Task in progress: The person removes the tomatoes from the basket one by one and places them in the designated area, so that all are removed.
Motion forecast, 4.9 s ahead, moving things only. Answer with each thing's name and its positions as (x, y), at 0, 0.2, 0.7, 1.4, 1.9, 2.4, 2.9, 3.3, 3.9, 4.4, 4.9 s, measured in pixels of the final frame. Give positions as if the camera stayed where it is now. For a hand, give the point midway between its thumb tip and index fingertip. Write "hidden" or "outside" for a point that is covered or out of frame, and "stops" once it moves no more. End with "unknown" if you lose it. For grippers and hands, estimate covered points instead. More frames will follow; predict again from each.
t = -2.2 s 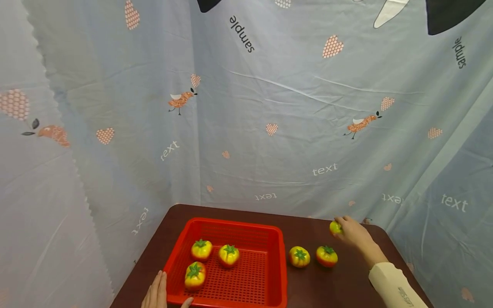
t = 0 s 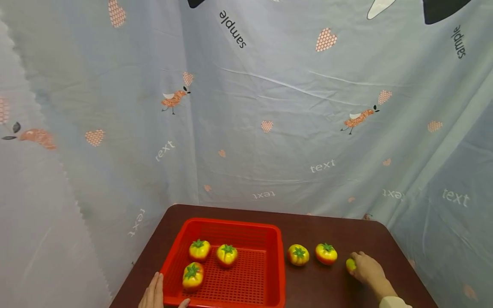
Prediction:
right hand: (338, 262) (338, 261) (338, 262) (338, 262) (338, 261) (337, 262) (337, 261) (335, 249) (317, 227) (289, 204) (266, 199)

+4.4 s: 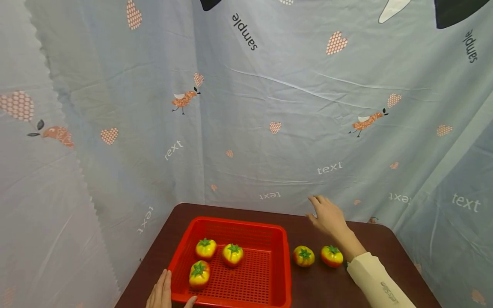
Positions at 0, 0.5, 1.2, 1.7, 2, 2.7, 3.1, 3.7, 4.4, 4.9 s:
right hand: (296, 205) (273, 199) (242, 225) (234, 245) (231, 250) (225, 253) (222, 252) (217, 252) stops

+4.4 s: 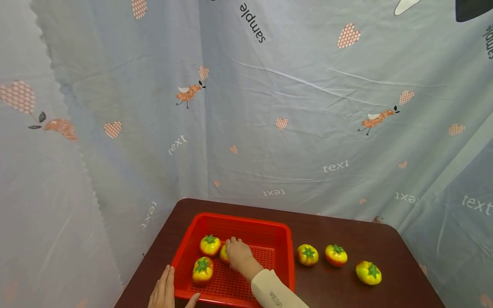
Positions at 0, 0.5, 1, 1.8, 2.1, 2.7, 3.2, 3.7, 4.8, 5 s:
yellow-red tomato: (230, 253) (229, 253) (229, 253) (230, 242) (243, 226) (280, 215) (302, 235) (309, 264) (306, 280) (306, 280)
right hand: (219, 251) (220, 251) (219, 252) (223, 242) (234, 224) (269, 214) (291, 234) (297, 261) (293, 278) (293, 278)

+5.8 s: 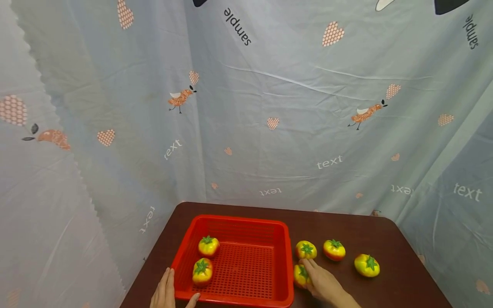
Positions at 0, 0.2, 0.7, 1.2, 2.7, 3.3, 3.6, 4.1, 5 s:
right hand: (291, 273) (291, 275) (290, 275) (288, 273) (249, 224) (221, 237) (217, 241) (216, 247) (205, 248)

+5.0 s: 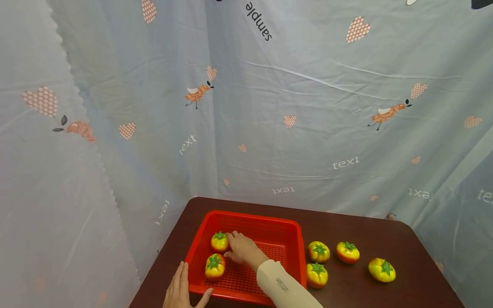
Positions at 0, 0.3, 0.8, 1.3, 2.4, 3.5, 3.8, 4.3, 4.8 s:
yellow-red tomato: (220, 242) (220, 241) (220, 242) (220, 244) (220, 244) (226, 228) (233, 220) (259, 211) (307, 219)
right hand: (216, 244) (213, 240) (212, 237) (212, 242) (212, 241) (218, 226) (226, 218) (251, 210) (297, 218)

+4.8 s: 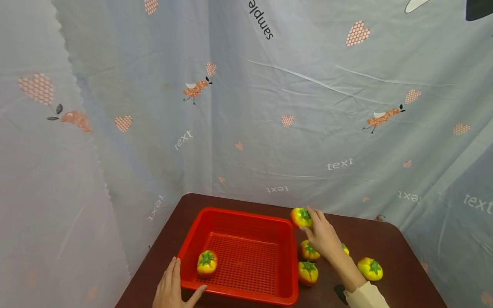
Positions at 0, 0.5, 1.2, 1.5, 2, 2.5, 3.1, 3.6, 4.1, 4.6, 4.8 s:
yellow-red tomato: (301, 218) (334, 249) (335, 277) stops
right hand: (291, 217) (323, 247) (324, 275) (323, 277) (323, 276) (324, 276) (323, 275) (324, 274) (331, 244) (311, 220) (298, 203)

